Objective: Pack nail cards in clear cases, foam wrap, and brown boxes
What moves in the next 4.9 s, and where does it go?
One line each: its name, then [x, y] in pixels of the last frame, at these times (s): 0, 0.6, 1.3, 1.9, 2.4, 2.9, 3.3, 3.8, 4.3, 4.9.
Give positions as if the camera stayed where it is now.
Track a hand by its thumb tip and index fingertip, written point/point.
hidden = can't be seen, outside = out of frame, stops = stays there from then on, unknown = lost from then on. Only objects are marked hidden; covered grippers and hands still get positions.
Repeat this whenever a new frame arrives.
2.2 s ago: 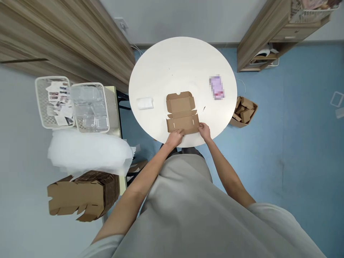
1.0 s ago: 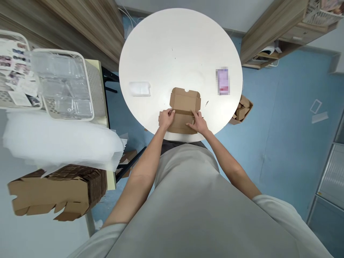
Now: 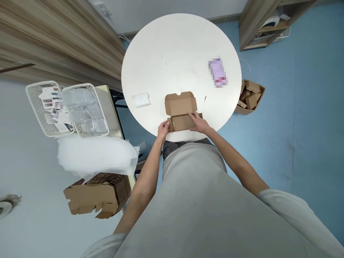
brown cardboard mailer box: [181, 113] [180, 115] [182, 115] [184, 109] [183, 107] [183, 107] [183, 108] [182, 104] stops
white foam-wrapped packet: [141, 100] [141, 100] [141, 100] [141, 100] [141, 100] [150, 107] [161, 123] [182, 118] stops
left hand: [169, 122]/[170, 121] [172, 126]/[173, 126] [173, 127]/[174, 126] [175, 122]/[175, 121] [153, 106]/[145, 99] [151, 109]/[144, 103] [160, 124]/[157, 124] [183, 116]/[182, 118] [183, 117]/[181, 117] [182, 118]/[180, 116]
right hand: [191, 130]/[187, 112] [189, 127]/[189, 113] [192, 124]/[194, 124] [196, 118]/[197, 120] [194, 113]/[199, 119] [199, 115]/[201, 120] [192, 116]/[192, 119] [187, 116]/[187, 115] [187, 117]/[188, 116] [186, 118]/[188, 119]

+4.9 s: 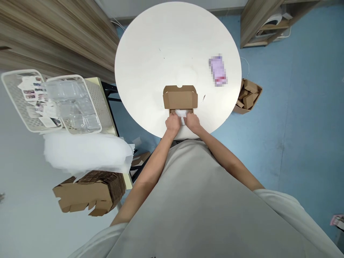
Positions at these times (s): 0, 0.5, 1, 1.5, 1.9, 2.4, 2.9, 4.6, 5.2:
brown cardboard mailer box: [181, 102] [181, 105] [180, 111] [179, 107] [179, 107] [179, 107] [179, 107] [179, 107] [181, 108]
white foam-wrapped packet: [182, 115] [179, 117] [181, 119] [183, 118] [181, 118] [182, 121] [184, 123] [183, 118] [181, 119]
left hand: [180, 117]/[178, 114] [171, 106]/[170, 99] [174, 117]/[169, 113] [180, 120]/[169, 112] [182, 121]/[177, 114] [181, 118]/[178, 114] [182, 117]/[182, 117] [181, 117]/[181, 118] [170, 108]/[169, 102]
right hand: [184, 117]/[185, 118] [194, 105]/[195, 99] [191, 110]/[193, 101] [189, 118]/[190, 117] [187, 116]/[187, 115] [186, 116]/[184, 118] [186, 118]/[189, 121] [186, 119]/[184, 118] [190, 105]/[191, 97]

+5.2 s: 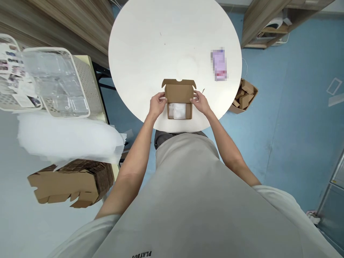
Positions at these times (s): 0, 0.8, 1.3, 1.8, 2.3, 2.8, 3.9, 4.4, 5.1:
brown cardboard mailer box: [180, 99] [181, 117] [181, 116] [181, 118] [181, 115] [182, 114] [183, 112] [183, 111] [180, 105]
left hand: [167, 99]/[167, 93] [166, 127]/[169, 114] [171, 120]/[172, 124] [174, 124]/[174, 127] [173, 124]/[173, 123] [171, 124]/[171, 121] [173, 117]/[170, 114] [174, 113]/[170, 113] [174, 107]/[170, 103]
right hand: [188, 97]/[190, 90] [195, 126]/[191, 112] [192, 123]/[191, 120] [191, 119]/[192, 126] [193, 124]/[191, 123] [192, 124]/[191, 125] [193, 117]/[193, 117] [192, 111]/[195, 114] [191, 105]/[192, 99]

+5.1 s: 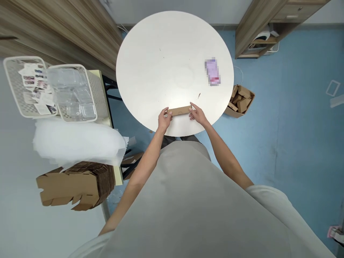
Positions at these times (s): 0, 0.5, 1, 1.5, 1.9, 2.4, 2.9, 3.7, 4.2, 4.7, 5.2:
brown cardboard mailer box: [180, 111] [183, 120] [208, 129] [205, 118] [221, 113] [237, 99] [237, 99] hidden hidden hidden hidden
left hand: [172, 111]/[169, 108] [169, 122]/[170, 120] [195, 140]/[196, 134] [215, 118]/[210, 115] [247, 110]/[240, 108] [251, 114]/[248, 112] [229, 118]/[223, 118] [138, 151]/[142, 146] [110, 154]/[118, 150] [79, 133]/[88, 131] [78, 111]/[70, 105]
right hand: [188, 108]/[189, 103] [188, 133]/[189, 125] [217, 153]/[217, 145] [233, 127]/[230, 124] [269, 112]/[260, 114] [271, 111]/[266, 114] [235, 111]/[234, 112] [157, 141]/[160, 138] [125, 136]/[132, 135] [108, 129]/[119, 129] [101, 120]/[115, 122]

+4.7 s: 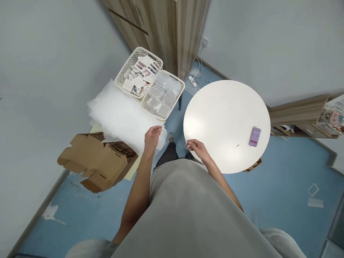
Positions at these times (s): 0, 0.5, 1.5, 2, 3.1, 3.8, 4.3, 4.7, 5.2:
clear plastic hinged case: hidden [154, 103] [186, 121] [213, 138] [211, 136] [215, 140] [227, 147] [207, 138] [202, 139]
left hand: [161, 129]/[162, 128] [159, 107]/[156, 99] [186, 126]/[183, 117] [215, 146]/[213, 133] [205, 129]/[206, 131] [218, 143]/[214, 136] [229, 157]/[225, 154] [210, 136]/[206, 134] [200, 137]/[198, 135]
right hand: [187, 141]/[186, 142] [189, 134]/[188, 136] [195, 134]/[194, 131] [216, 143]/[215, 135] [218, 143]/[212, 143] [222, 145]/[218, 143] [225, 142]/[216, 140] [212, 138]/[209, 140] [207, 140]/[206, 141]

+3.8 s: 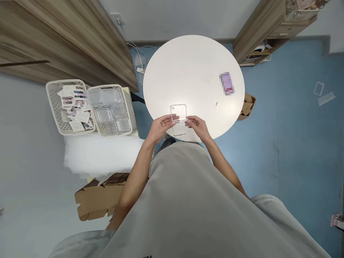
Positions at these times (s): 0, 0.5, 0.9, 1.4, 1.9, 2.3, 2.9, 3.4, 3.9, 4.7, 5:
clear plastic hinged case: [179, 120] [192, 118] [179, 119] stops
white card with dark nails: [82, 116] [82, 116] [82, 116] [82, 116] [82, 116] [82, 116] [81, 116] [98, 118] [171, 120] [188, 119] [189, 123]
left hand: [178, 122]/[177, 116] [194, 128]/[192, 126] [177, 117]/[175, 117] [173, 123]/[172, 122] [104, 131]/[107, 128] [83, 121]/[73, 120] [88, 115]/[74, 114] [85, 121]/[100, 117] [169, 120]/[168, 123] [183, 119]/[179, 118] [200, 132]/[189, 112]
right hand: [186, 120]/[185, 119] [186, 116]/[182, 118] [181, 117]/[183, 120] [185, 120]/[185, 120] [136, 121]/[138, 121] [87, 125]/[91, 126] [80, 119]/[83, 122] [95, 124]/[101, 116] [171, 120]/[173, 118] [194, 115]/[193, 119] [189, 116]/[186, 123]

